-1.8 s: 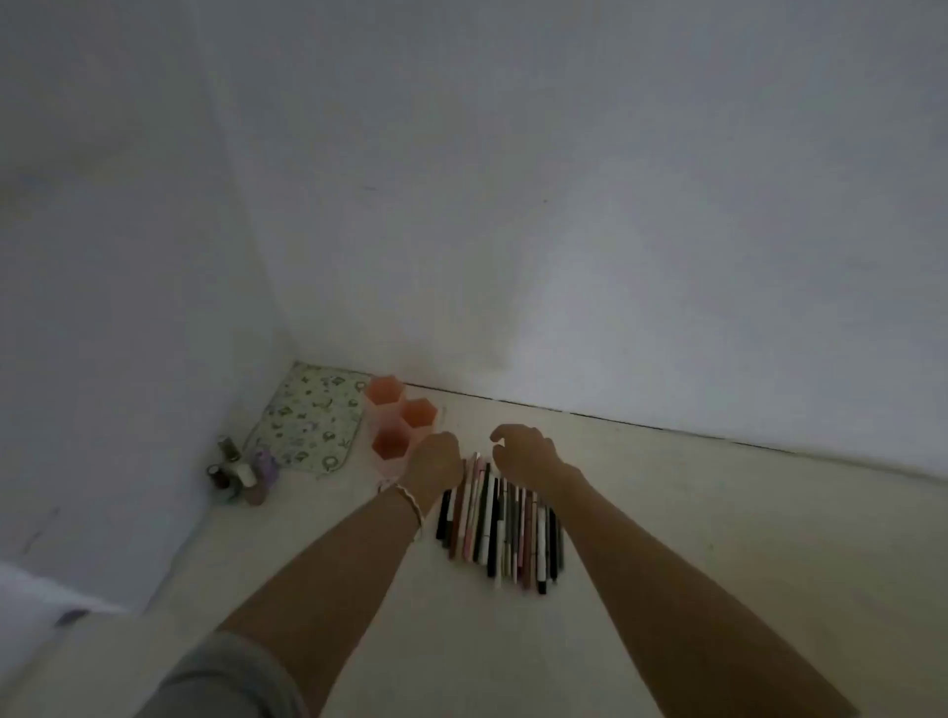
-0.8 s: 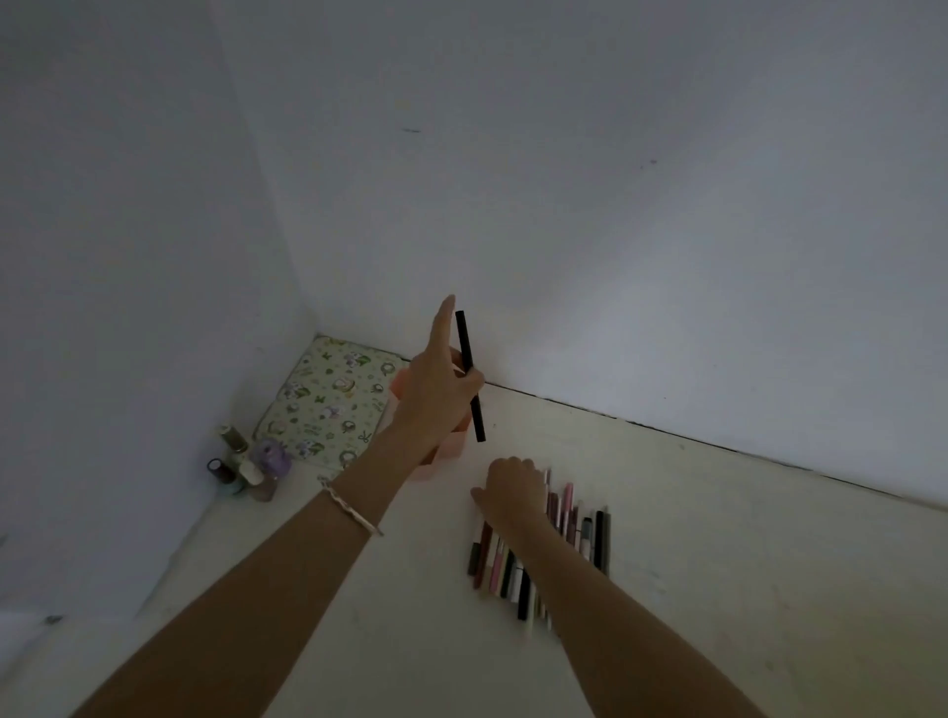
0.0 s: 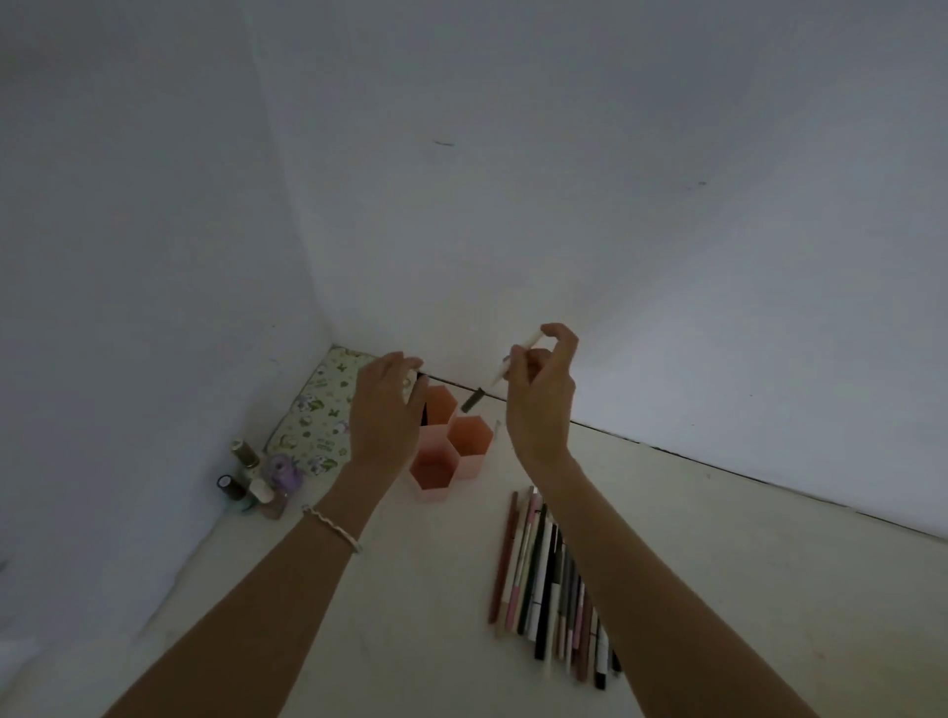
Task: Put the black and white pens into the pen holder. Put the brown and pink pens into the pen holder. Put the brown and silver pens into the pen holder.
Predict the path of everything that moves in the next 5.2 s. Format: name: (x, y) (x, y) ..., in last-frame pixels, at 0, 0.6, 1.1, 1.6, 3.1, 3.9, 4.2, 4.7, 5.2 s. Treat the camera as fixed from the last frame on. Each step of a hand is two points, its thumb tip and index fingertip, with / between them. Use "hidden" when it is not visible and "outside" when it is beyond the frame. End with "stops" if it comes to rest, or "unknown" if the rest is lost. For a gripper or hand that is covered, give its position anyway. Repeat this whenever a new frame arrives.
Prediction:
white pen with dark cap: (501, 373) (443, 399) (443, 399) hidden hidden hidden hidden hidden hidden
reddish-brown pen: (504, 557) (504, 557) (513, 524) (510, 415) hidden hidden hidden hidden hidden
pink pen: (523, 563) (523, 563) (523, 563) (499, 567) (459, 400) stops
reddish-brown pen: hidden hidden hidden (480, 563) (480, 563) (518, 447) (445, 361) hidden hidden
pale silver pen: hidden hidden hidden hidden hidden hidden (513, 505) (482, 367) (465, 392)
left hand: (414, 376)/(415, 363) (519, 462)/(507, 477) (507, 521)/(499, 516) (501, 386)/(479, 326) (469, 441)/(475, 452) (518, 437)/(520, 378) (447, 364)/(428, 313) (388, 389)/(394, 355) (498, 451)/(499, 449)
right hand: (523, 348)/(540, 331) (550, 386)/(553, 369) (581, 438)/(576, 417) (511, 508)/(519, 516) (517, 396)/(520, 361) (535, 483)/(538, 498) (527, 457)/(538, 478) (512, 338)/(512, 341) (531, 389)/(530, 367)

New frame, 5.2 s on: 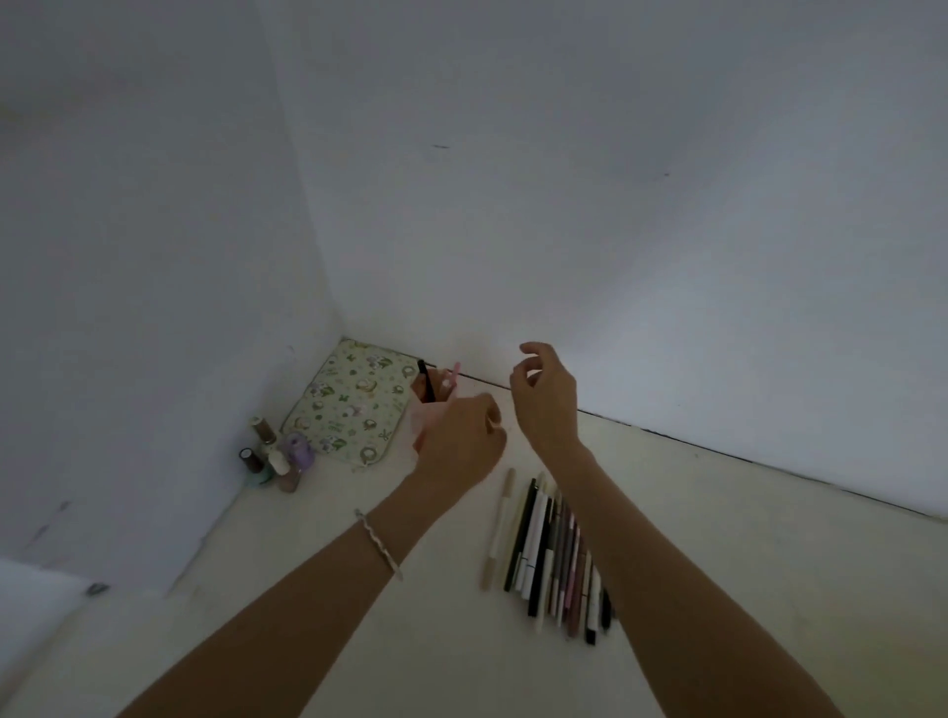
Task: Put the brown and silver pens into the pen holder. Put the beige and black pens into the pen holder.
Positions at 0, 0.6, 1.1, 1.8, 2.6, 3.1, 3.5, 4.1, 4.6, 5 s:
pale silver pen: (461, 370) (445, 396) (445, 396) (445, 396) hidden hidden hidden hidden hidden hidden
beige pen with tan ends: (498, 529) (520, 498) (499, 422) (403, 334) (434, 375) (434, 375) (434, 375) hidden hidden hidden
cream pen: hidden hidden (539, 482) (524, 379) (484, 347) (444, 396) (444, 396) hidden hidden hidden
pale yellow pen: hidden hidden hidden (478, 513) (478, 513) (478, 513) (459, 433) (437, 336) (447, 389) hidden
slim black pen: (520, 534) (520, 534) (520, 534) (520, 534) (520, 534) (520, 534) (520, 534) (500, 494) (511, 343) (455, 382)
left hand: (492, 424)/(494, 423) (518, 486)/(504, 467) (505, 420)/(502, 354) (411, 339)/(393, 300) (391, 337)/(394, 317) (502, 418)/(505, 423) (495, 488)/(493, 451) (431, 326)/(412, 282) (396, 364)/(404, 349) (435, 366)/(447, 354)
right hand: (522, 368)/(521, 349) (559, 452)/(549, 443) (547, 480)/(553, 490) (568, 336)/(568, 328) (523, 324)/(521, 313) (530, 377)/(522, 354) (555, 438)/(542, 429) (503, 444)/(513, 460) (555, 315)/(560, 305) (482, 373)/(474, 360)

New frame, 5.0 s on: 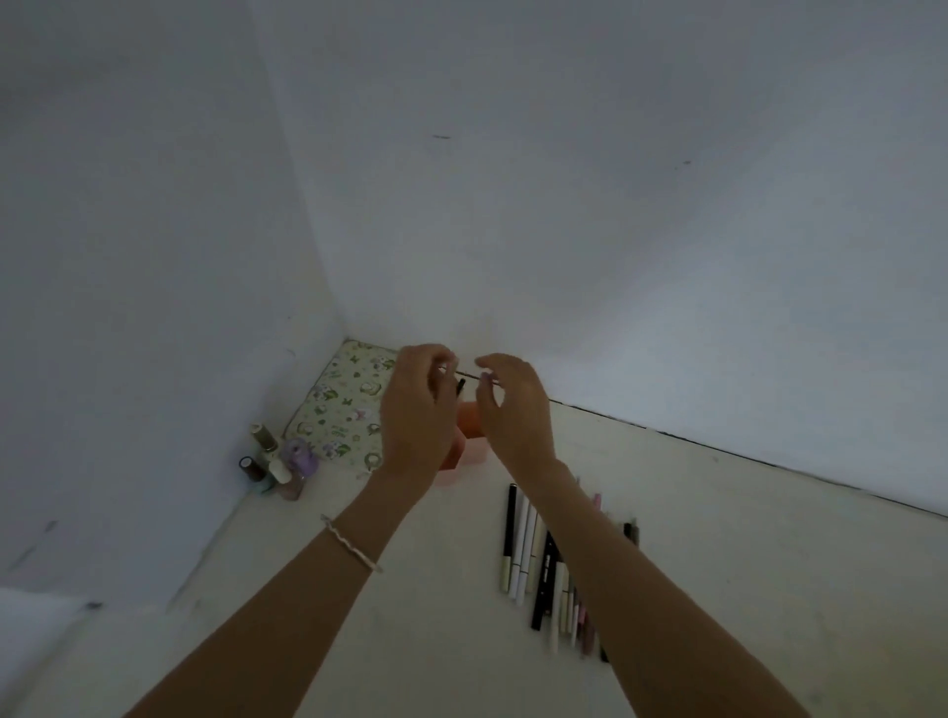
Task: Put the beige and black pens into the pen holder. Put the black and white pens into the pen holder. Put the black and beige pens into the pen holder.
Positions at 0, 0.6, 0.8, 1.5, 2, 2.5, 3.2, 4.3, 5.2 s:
black pen with pale cap: (508, 537) (527, 456) (527, 399) hidden hidden hidden hidden hidden hidden
white pen: (520, 548) (520, 548) (520, 548) (520, 375) hidden hidden hidden hidden hidden
white pen: (527, 555) (527, 555) (527, 555) (527, 555) (527, 555) (538, 562) (410, 319) hidden hidden
beige pen: (547, 539) (547, 539) (547, 539) (547, 539) (547, 539) (547, 539) (537, 399) (462, 386) hidden
black pen with white lettering: (544, 580) (544, 580) (544, 580) (544, 580) (544, 580) (544, 580) (544, 580) (545, 584) (502, 390)
beige pen: hidden hidden hidden hidden hidden hidden (569, 547) (569, 547) (567, 520)
left hand: (438, 371)/(451, 358) (526, 464)/(523, 425) (527, 402)/(524, 359) (423, 370)/(425, 356) (407, 371)/(419, 355) (530, 507)/(523, 481) (410, 325)/(398, 294) (547, 528)/(537, 497) (503, 382)/(487, 329)
right hand: (487, 377)/(479, 363) (568, 442)/(560, 438) (525, 481)/(542, 495) (566, 339)/(568, 337) (464, 375)/(458, 360) (591, 421)/(578, 410) (558, 359)/(566, 335) (613, 419)/(600, 394) (569, 446)/(591, 464)

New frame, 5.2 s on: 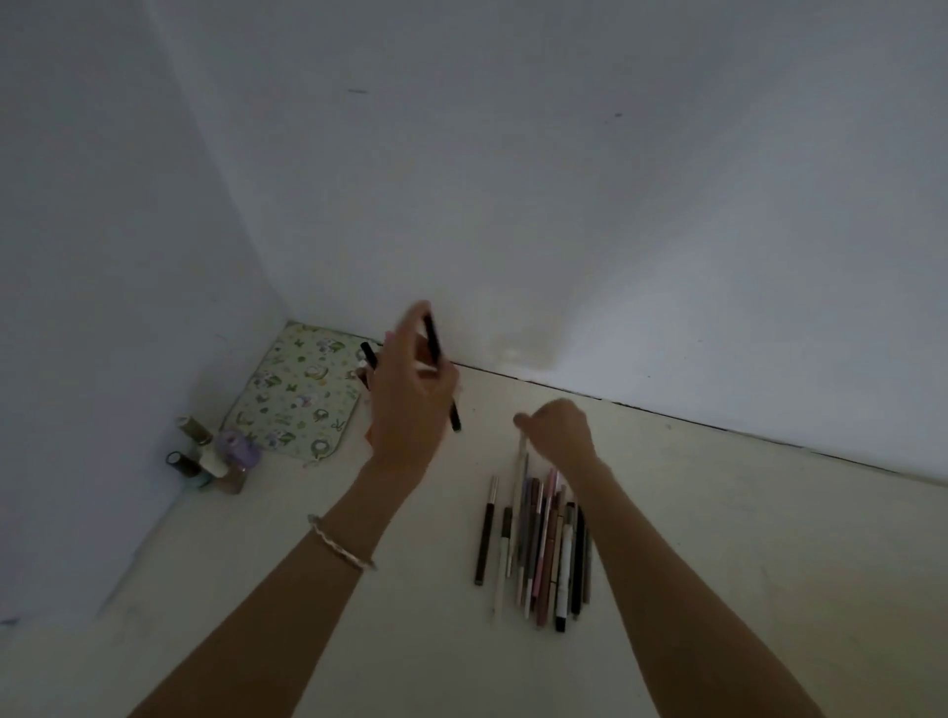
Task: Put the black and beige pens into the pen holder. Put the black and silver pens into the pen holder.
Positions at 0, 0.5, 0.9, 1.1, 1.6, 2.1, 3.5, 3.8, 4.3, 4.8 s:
black pen with white lettering: (441, 367) (390, 371) hidden hidden hidden hidden hidden hidden hidden hidden
beige pen: (518, 496) (458, 322) hidden hidden hidden hidden hidden hidden hidden hidden
dark pen with silver cap: (486, 530) (486, 530) (486, 530) (486, 530) (478, 446) (472, 426) hidden hidden hidden hidden
silver-gray pen: (523, 518) (523, 518) (523, 518) (523, 518) (523, 518) (506, 503) hidden hidden hidden hidden
white pen with dark cap: (502, 563) (502, 563) (502, 563) (502, 563) (502, 563) (502, 563) (502, 563) (487, 495) (454, 350) hidden
silver-gray pen: hidden hidden hidden hidden hidden hidden (500, 511) (500, 511) (504, 518) (456, 304)
left hand: (444, 358)/(424, 303) (358, 360)/(360, 353) (332, 358)/(338, 333) (424, 416)/(428, 409) (486, 430)/(477, 379) (475, 409)/(462, 358) (425, 403)/(434, 390) (491, 511)/(475, 463) (454, 354)/(450, 310) (368, 360)/(369, 345)
right hand: (522, 421)/(543, 439) (510, 276)/(508, 268) (394, 330)/(388, 324) (458, 340)/(445, 310) (550, 422)/(542, 431) (510, 447)/(517, 467) (469, 342)/(462, 311) (547, 378)/(526, 374) (505, 461)/(499, 436) (490, 284)/(500, 255)

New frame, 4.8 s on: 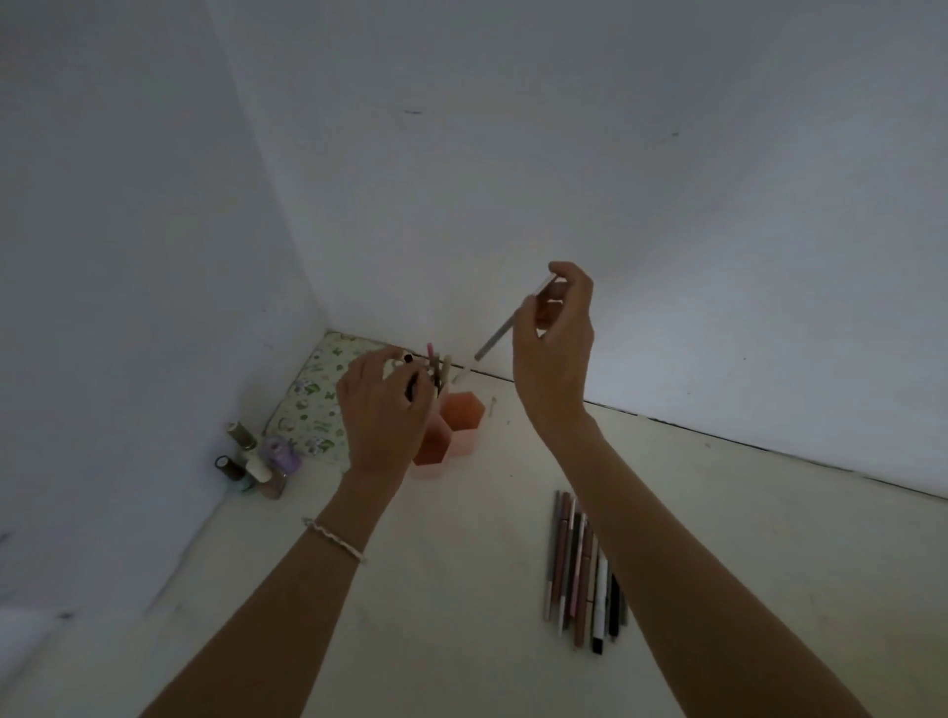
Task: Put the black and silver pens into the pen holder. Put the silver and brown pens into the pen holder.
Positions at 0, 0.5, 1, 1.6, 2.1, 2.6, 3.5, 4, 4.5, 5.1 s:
silver-gray pen: (552, 555) (552, 555) (557, 542) (539, 453) (479, 364) (456, 354) (453, 387) stops
brown pen: (561, 549) (561, 549) (561, 549) (561, 549) (529, 523) (555, 441) (480, 408) (480, 408) (480, 408) hidden
silver-gray pen: (570, 570) (570, 570) (570, 570) (570, 570) (570, 570) (570, 570) (541, 562) (541, 458) (473, 358) (463, 379)
white pen with pink ends: hidden hidden (573, 545) (573, 545) (573, 545) (573, 545) (573, 545) (572, 558) (566, 386) (514, 397)
left hand: (411, 371)/(411, 356) (388, 391)/(390, 354) (566, 517)/(553, 504) (537, 436)/(530, 401) (468, 348)/(458, 305) (455, 336)/(445, 300) (540, 512)/(527, 496) (544, 440)/(542, 429) (470, 362)/(474, 321) (499, 410)/(501, 402)
right hand: (536, 298)/(548, 270) (444, 354)/(443, 329) (628, 394)/(610, 377) (551, 474)/(562, 466) (527, 484)/(532, 471) (563, 411)/(568, 389) (591, 413)/(578, 395) (574, 484)/(587, 498) (589, 337)/(584, 359) (549, 394)/(558, 367)

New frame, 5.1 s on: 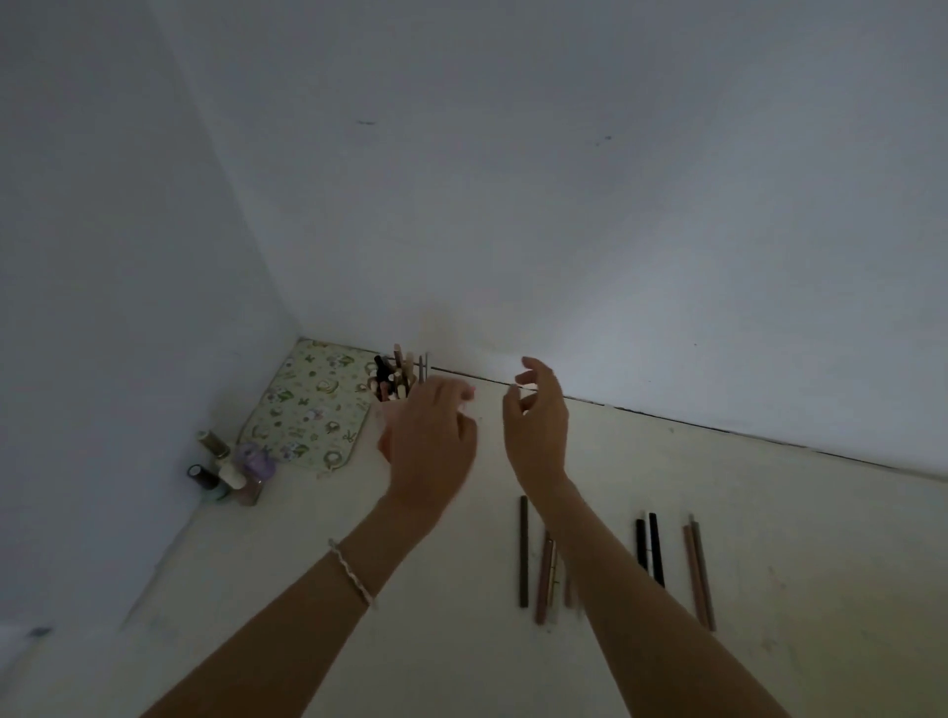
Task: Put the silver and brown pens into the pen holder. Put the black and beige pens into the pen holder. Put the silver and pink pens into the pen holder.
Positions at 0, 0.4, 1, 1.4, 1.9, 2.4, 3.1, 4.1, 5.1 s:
white pen with pink ends: (484, 394) (461, 402) stops
brown-black pen: (523, 551) (534, 513) (476, 414) (431, 373) (425, 392) (425, 392) (425, 392) hidden hidden
slim beige pen: (557, 539) (557, 539) (562, 524) (530, 442) (453, 405) (453, 405) hidden hidden hidden
reddish-brown pen: (545, 574) (545, 574) (545, 574) (545, 574) (545, 574) (543, 587) (484, 422) hidden hidden
slim beige pen: hidden hidden (560, 541) (560, 541) (560, 541) (560, 541) (554, 520) hidden hidden
silver-gray pen: hidden hidden hidden (569, 541) (569, 541) (569, 541) (569, 541) (569, 541) (554, 436)
left hand: (465, 405)/(467, 398) (528, 506)/(520, 471) (481, 407)/(472, 370) (428, 373)/(427, 355) (412, 395)/(421, 374) (551, 524)/(537, 482) (489, 414)/(484, 378) (464, 418)/(472, 400) (551, 440)/(552, 424)
right hand: (514, 388)/(522, 361) (594, 419)/(585, 406) (572, 469)/(589, 483) (556, 379)/(560, 400) (476, 381)/(483, 364) (616, 422)/(604, 411) (547, 465)/(559, 487) (524, 367)/(532, 346) (572, 501)/(595, 517)

